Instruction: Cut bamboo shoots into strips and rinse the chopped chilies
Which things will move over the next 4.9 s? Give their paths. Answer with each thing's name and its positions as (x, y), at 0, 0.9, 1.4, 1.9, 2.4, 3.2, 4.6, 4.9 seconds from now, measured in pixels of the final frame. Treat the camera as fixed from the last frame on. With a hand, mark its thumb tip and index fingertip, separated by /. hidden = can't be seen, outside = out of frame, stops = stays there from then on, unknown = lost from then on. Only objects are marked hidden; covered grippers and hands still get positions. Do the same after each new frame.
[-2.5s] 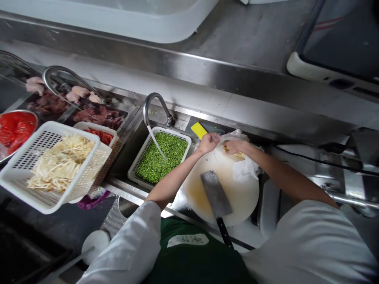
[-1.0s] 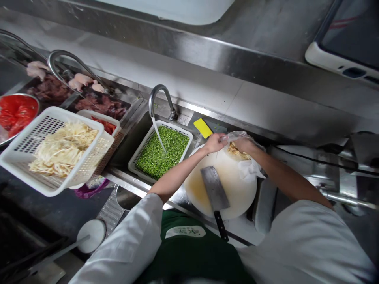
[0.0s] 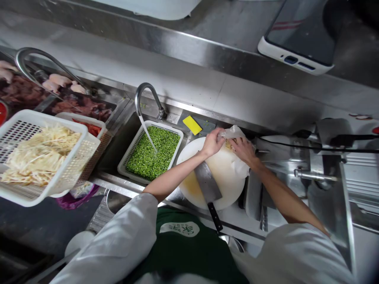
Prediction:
cleaver with black handle: (208, 187) (208, 187) (208, 187) (210, 180) (229, 181) (220, 169) (214, 164) (210, 173)
bunch of pale bamboo shoots: (232, 145) (240, 159) (204, 176) (166, 165) (202, 175) (206, 178) (203, 178) (203, 182)
clear plastic bag: (237, 148) (231, 136) stops
left hand: (223, 139)/(226, 132) (238, 184)/(246, 141) (212, 182)/(211, 159) (166, 175)/(168, 155) (209, 186)/(207, 167) (216, 195)/(207, 169) (205, 170)/(201, 160) (198, 174)/(198, 167)
right hand: (233, 149)/(229, 142) (244, 169)/(240, 157) (199, 176)/(198, 153) (209, 218)/(210, 204) (235, 213)/(233, 205) (233, 200)/(231, 199) (223, 186)/(224, 187) (219, 203)/(220, 203)

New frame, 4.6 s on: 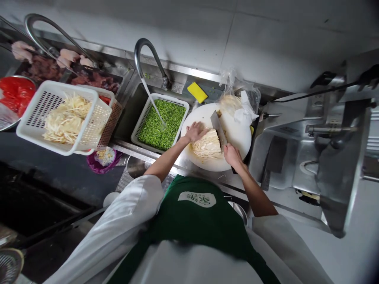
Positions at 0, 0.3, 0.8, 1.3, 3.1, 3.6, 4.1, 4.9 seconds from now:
cleaver with black handle: (220, 133) (214, 140) (207, 138) (212, 149) (212, 147) (215, 149) (219, 150) (243, 167)
bunch of pale bamboo shoots: (207, 144) (206, 147) (209, 144) (208, 147) (174, 116) (64, 119) (58, 119) hidden
left hand: (208, 134)/(205, 126) (202, 138)/(202, 133) (202, 141)/(203, 134) (209, 149)/(202, 135) (185, 125)/(182, 118) (65, 116)/(60, 113) (37, 106)/(38, 101) (220, 158)/(219, 131)
right hand: (226, 148)/(227, 150) (220, 160)/(221, 162) (212, 157)/(213, 158) (217, 166)/(218, 167) (218, 167)/(218, 170) unknown

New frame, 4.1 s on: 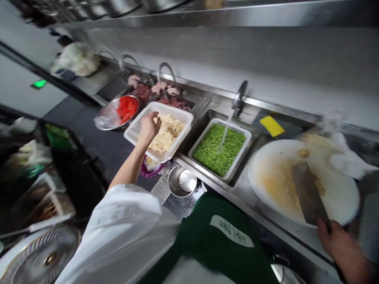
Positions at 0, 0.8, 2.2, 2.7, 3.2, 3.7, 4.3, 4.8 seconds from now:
cleaver with black handle: (310, 196) (354, 231) hidden hidden (351, 225) (351, 226) (322, 234) (322, 234)
handful of cut bamboo strips: (296, 186) (294, 182) (254, 133) (161, 130) (167, 132) hidden hidden hidden
small bunch of loose bamboo strips: hidden hidden (292, 187) (292, 187) (292, 187) (292, 187) (295, 194) (290, 192)
left hand: (159, 119)/(159, 115) (309, 205)/(302, 171) (256, 140)/(254, 123) (165, 132)/(155, 121) (165, 121)/(158, 119) (283, 168)/(284, 161) (292, 186)/(293, 184) (294, 191)/(289, 192)
right hand: (314, 220)/(319, 229) (352, 259)/(345, 261) unknown

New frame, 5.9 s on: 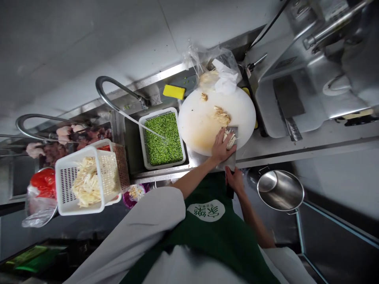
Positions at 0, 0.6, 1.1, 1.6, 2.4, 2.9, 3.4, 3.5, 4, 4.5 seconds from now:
cleaver with black handle: (231, 151) (124, 173) (141, 168) (248, 152) (250, 130) (249, 127) (249, 124) (246, 121) (245, 121) (240, 122)
small bunch of loose bamboo strips: (229, 138) (102, 163) (76, 187) hidden hidden hidden hidden hidden hidden hidden
bunch of long pale bamboo shoots: (208, 79) (208, 79) (208, 79) (208, 79) hidden hidden hidden (211, 77) (215, 85) (212, 88)
clear plastic bag: (216, 73) (216, 73) (216, 73) (216, 73) (221, 71) (211, 82) (215, 81) (217, 81) (219, 85) (218, 88)
left hand: (237, 146)/(232, 133) (106, 172)/(90, 164) (55, 184)/(62, 178) (189, 114)/(190, 110) (214, 63)/(219, 61) (216, 77)/(212, 75) unknown
right hand: (224, 165)/(229, 172) (134, 193)/(145, 190) (147, 189)/(163, 187) (243, 171)/(250, 178) (256, 147)/(254, 150) unknown

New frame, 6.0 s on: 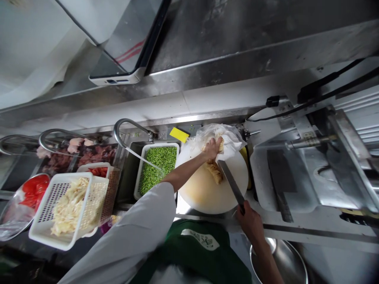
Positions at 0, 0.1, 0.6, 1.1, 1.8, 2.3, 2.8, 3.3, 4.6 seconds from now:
cleaver with black handle: (231, 181) (231, 182) (230, 184) (231, 185) (231, 184) (234, 184) (239, 185) (241, 186) (241, 187)
bunch of long pale bamboo shoots: hidden (215, 147) (215, 147) (222, 132) (182, 171) (199, 177) stops
clear plastic bag: hidden (221, 141) (222, 143) (228, 139) (217, 139) (217, 139) (220, 137) (221, 139) (228, 136)
right hand: (240, 207)/(240, 208) (240, 207)/(240, 208) (241, 210)/(241, 209) (242, 210)/(242, 212) (242, 211)/(243, 210) (246, 207)/(247, 211) (249, 213)/(251, 219) stops

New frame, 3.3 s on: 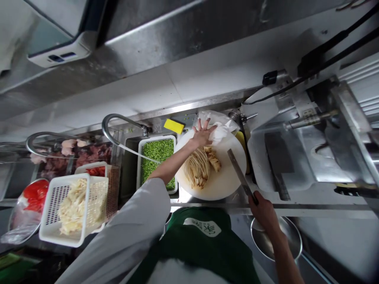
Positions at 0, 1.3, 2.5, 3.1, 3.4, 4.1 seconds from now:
brownish bamboo shoot ends: (213, 159) (215, 163) (216, 141) (216, 140) (212, 137) (206, 122)
left hand: (210, 141)/(214, 128) (218, 171)/(220, 157) (210, 145)/(217, 131) (210, 120)/(212, 118) (219, 154)/(227, 140) (204, 115)/(202, 118)

